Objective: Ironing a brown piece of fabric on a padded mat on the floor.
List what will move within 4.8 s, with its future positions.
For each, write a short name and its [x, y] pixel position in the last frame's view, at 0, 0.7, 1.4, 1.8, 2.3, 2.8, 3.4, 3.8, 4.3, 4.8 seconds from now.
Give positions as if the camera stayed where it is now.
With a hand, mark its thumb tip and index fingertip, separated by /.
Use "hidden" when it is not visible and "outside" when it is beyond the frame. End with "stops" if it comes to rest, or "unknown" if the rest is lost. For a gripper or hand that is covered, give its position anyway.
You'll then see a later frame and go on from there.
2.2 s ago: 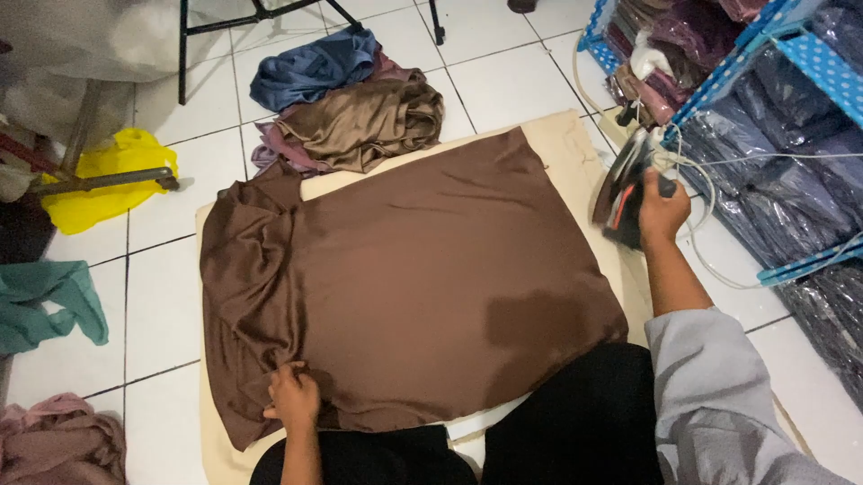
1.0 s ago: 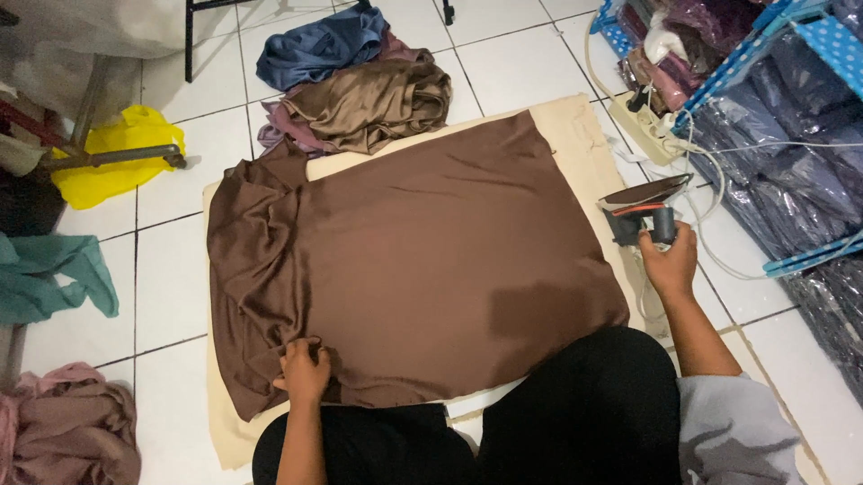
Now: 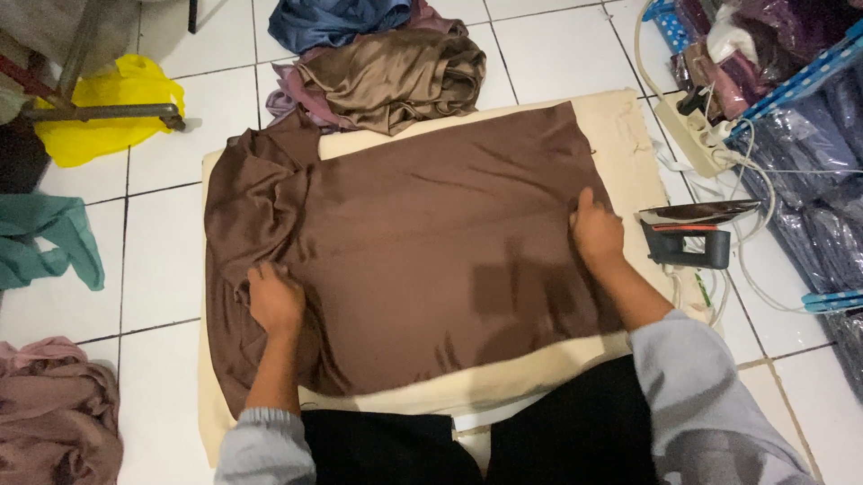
dark grey electric iron: [689, 236] [689, 236] [689, 236] [689, 236] [689, 236] [689, 236] [689, 236] [689, 236] [645, 216] [474, 329]
dark brown satin fabric: [411, 256] [419, 232] [420, 240] [423, 234] [421, 237] stops
left hand: [281, 270]/[274, 277] [340, 351]/[329, 323] [312, 365]/[319, 347] [334, 350]/[330, 347] [321, 349]/[327, 342] [313, 365]/[317, 362] [307, 370]/[311, 384] [307, 370]/[310, 373] stops
right hand: [581, 213]/[589, 210] [605, 314]/[602, 290] [627, 298]/[623, 299] [625, 303]/[621, 295] [626, 304]/[623, 295] [630, 303]/[629, 300] [638, 319]/[643, 303] [692, 271]/[738, 259] [649, 235]/[659, 229] [448, 348]/[464, 329]

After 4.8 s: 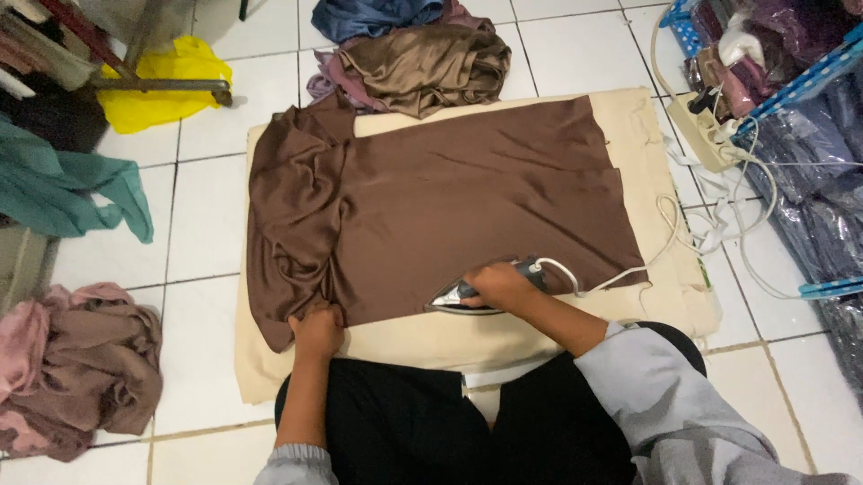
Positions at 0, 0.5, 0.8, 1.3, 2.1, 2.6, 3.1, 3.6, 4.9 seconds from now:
dark grey electric iron: [488, 290] [571, 277] [613, 272] [581, 277] [490, 289] [427, 288] [493, 256] [611, 234] [472, 226]
right hand: [463, 304]/[479, 289] [548, 284]/[562, 273] [591, 282]/[608, 267] [556, 289]/[571, 273] [468, 301]/[482, 285] [397, 297]/[416, 285] [463, 261]/[482, 247] [581, 224]/[612, 220] [441, 230]/[462, 214]

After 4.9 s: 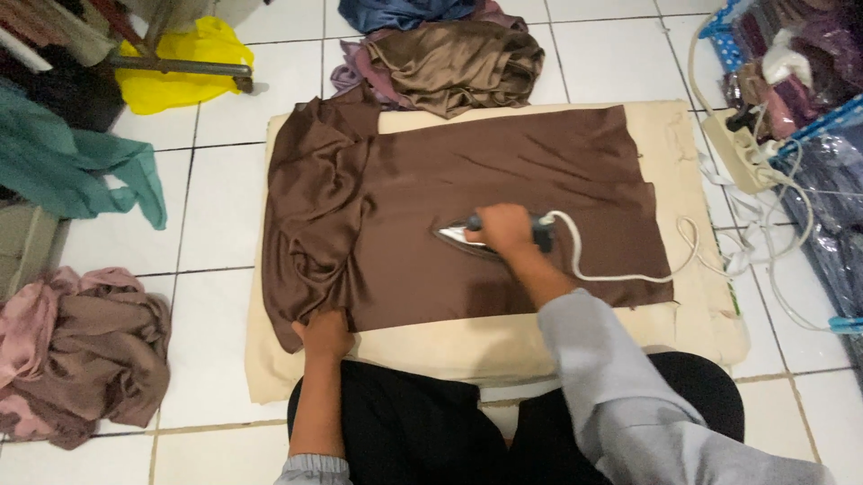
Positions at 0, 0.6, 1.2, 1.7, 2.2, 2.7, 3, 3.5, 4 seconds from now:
dark grey electric iron: [494, 233] [431, 267] [622, 274] [629, 273] [440, 301] [447, 253] [513, 230] [648, 228] [644, 286]
left hand: [338, 332]/[341, 328] [343, 320]/[344, 301] [349, 316]/[336, 302] [351, 308]/[333, 320] [339, 313]/[336, 326] [355, 313]/[333, 328] [355, 314]/[331, 325] [356, 316]/[331, 326] [337, 320]/[321, 338]
right hand: [463, 236]/[485, 221] [398, 278]/[417, 269] [591, 261]/[620, 260] [596, 260]/[627, 257] [411, 314]/[429, 303] [420, 257]/[435, 250] [481, 226]/[506, 219] [619, 217]/[648, 215] [617, 294]/[642, 284]

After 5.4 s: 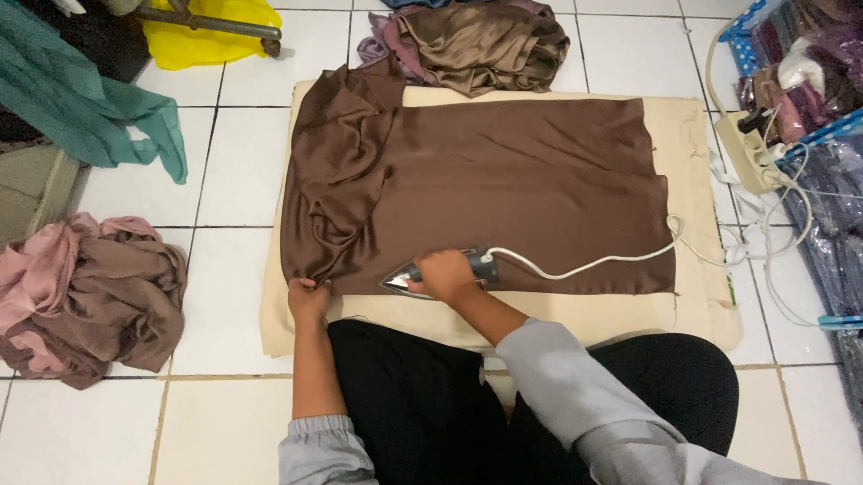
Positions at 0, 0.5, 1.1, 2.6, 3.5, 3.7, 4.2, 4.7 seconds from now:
dark grey electric iron: [440, 273] [446, 266] [631, 259] [578, 224] [484, 208] [449, 210] [621, 221] [614, 262]
right hand: [409, 282]/[429, 271] [413, 265]/[431, 257] [603, 246]/[636, 246] [551, 226]/[573, 210] [450, 206]/[471, 200] [412, 212]/[435, 205] [589, 218]/[618, 214] [584, 263]/[609, 256]

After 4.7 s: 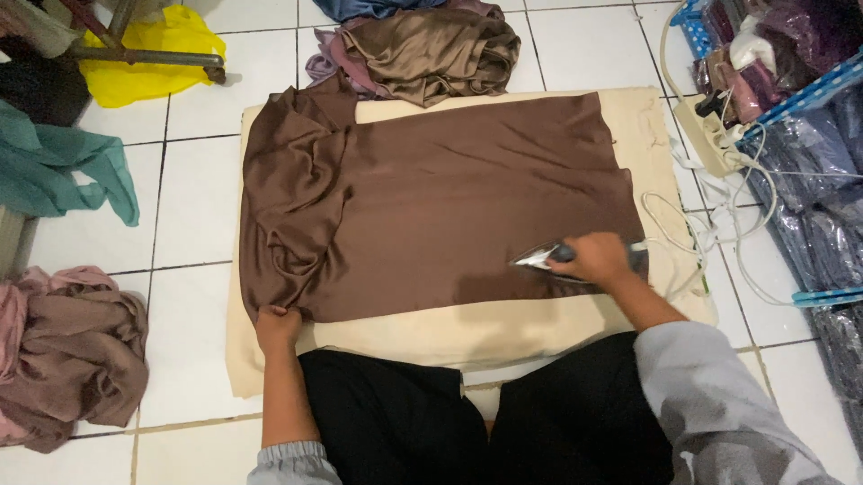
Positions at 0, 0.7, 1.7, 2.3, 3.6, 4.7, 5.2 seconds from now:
dark grey electric iron: [580, 261] [415, 295] [565, 254] [420, 247] [619, 278] [598, 281] [531, 289]
left hand: [289, 315]/[285, 316] [290, 315]/[285, 312] [291, 315]/[287, 315] [289, 316]/[284, 315] [283, 312]/[279, 314] [273, 321]/[265, 322] [268, 322]/[262, 320]
right hand: [550, 265]/[575, 256] [382, 305]/[398, 292] [536, 256]/[562, 252] [385, 259]/[403, 244] [592, 288]/[613, 280] [569, 288]/[597, 282] [502, 295]/[528, 289]

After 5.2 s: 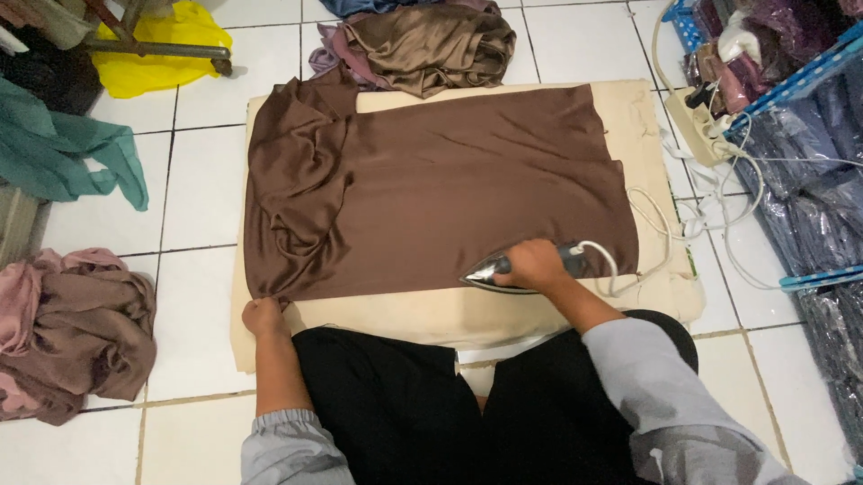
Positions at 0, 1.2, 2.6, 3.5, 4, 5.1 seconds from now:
dark grey electric iron: [523, 269] [418, 270] [621, 261] [437, 242] [393, 260] [618, 250]
right hand: [495, 275]/[520, 269] [386, 273]/[404, 266] [589, 258]/[621, 260] [407, 244]/[431, 239] [363, 273]/[385, 264] [590, 254]/[617, 249]

